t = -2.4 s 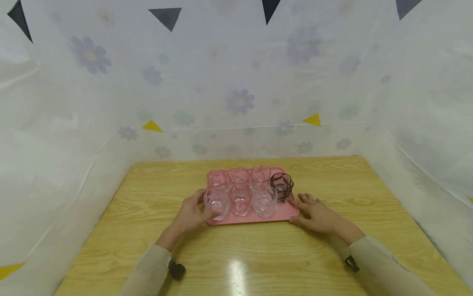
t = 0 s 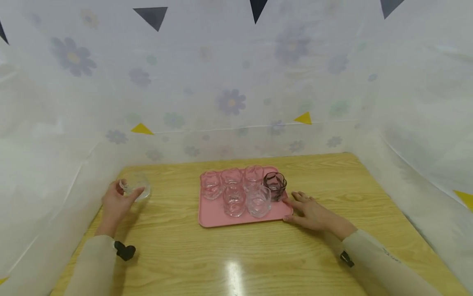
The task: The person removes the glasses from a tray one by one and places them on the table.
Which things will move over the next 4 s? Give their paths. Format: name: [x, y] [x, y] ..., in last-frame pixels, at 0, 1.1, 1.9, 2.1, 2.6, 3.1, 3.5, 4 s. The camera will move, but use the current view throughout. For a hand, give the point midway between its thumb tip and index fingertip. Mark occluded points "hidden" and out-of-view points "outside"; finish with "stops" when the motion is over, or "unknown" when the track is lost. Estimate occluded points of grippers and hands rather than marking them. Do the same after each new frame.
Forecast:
clear glass: [135, 186] [125, 189] stops
left hand: [136, 186] [126, 189] [124, 178] [129, 173] [154, 172] [175, 176] [191, 181] [203, 183]

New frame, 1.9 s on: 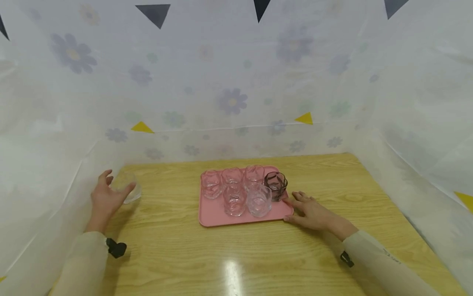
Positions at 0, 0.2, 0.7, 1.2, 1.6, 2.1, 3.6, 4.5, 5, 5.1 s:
left hand: [124, 176] [129, 172] [155, 171] [175, 175] [192, 180] [204, 183] [212, 181] [213, 181] [210, 179] [209, 178]

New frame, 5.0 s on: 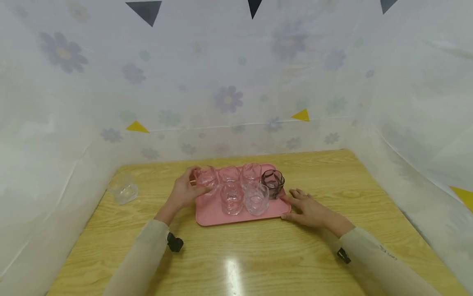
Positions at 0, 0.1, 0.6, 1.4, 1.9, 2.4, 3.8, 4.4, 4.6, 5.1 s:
pink-tinted faceted glass: [206, 180] [204, 180] [186, 183] [165, 187] [157, 189] [152, 189] [146, 189] stops
left hand: [207, 178] [205, 178] [189, 180] [165, 183] [157, 185] [152, 185] [146, 185] [143, 182] [151, 181] [183, 183]

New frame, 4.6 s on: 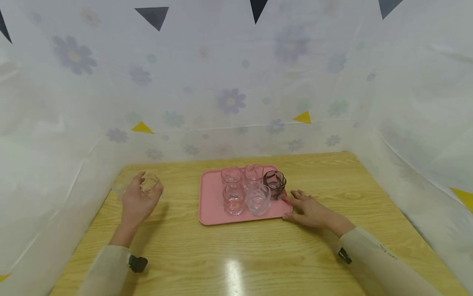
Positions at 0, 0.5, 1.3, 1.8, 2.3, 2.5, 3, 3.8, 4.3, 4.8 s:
pink-tinted faceted glass: [234, 199] [234, 199] [234, 199] [234, 199] [234, 198] [234, 198] [234, 198] [233, 199] [231, 200] [217, 195]
left hand: [156, 180] [187, 182] [224, 195] [231, 195] [235, 196] [235, 196] [235, 197] [237, 196] [236, 196] [222, 192]

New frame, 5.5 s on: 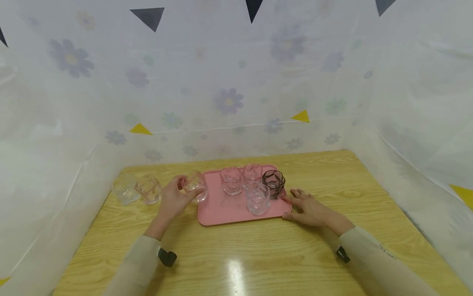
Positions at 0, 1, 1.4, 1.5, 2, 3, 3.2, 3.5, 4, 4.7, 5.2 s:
pink-tinted faceted glass: [194, 187] [178, 185] [175, 186] stops
left hand: [198, 184] [183, 184] [178, 182] [177, 181] [177, 181] [172, 177] [178, 175] [194, 176] [216, 180] [228, 179] [231, 177]

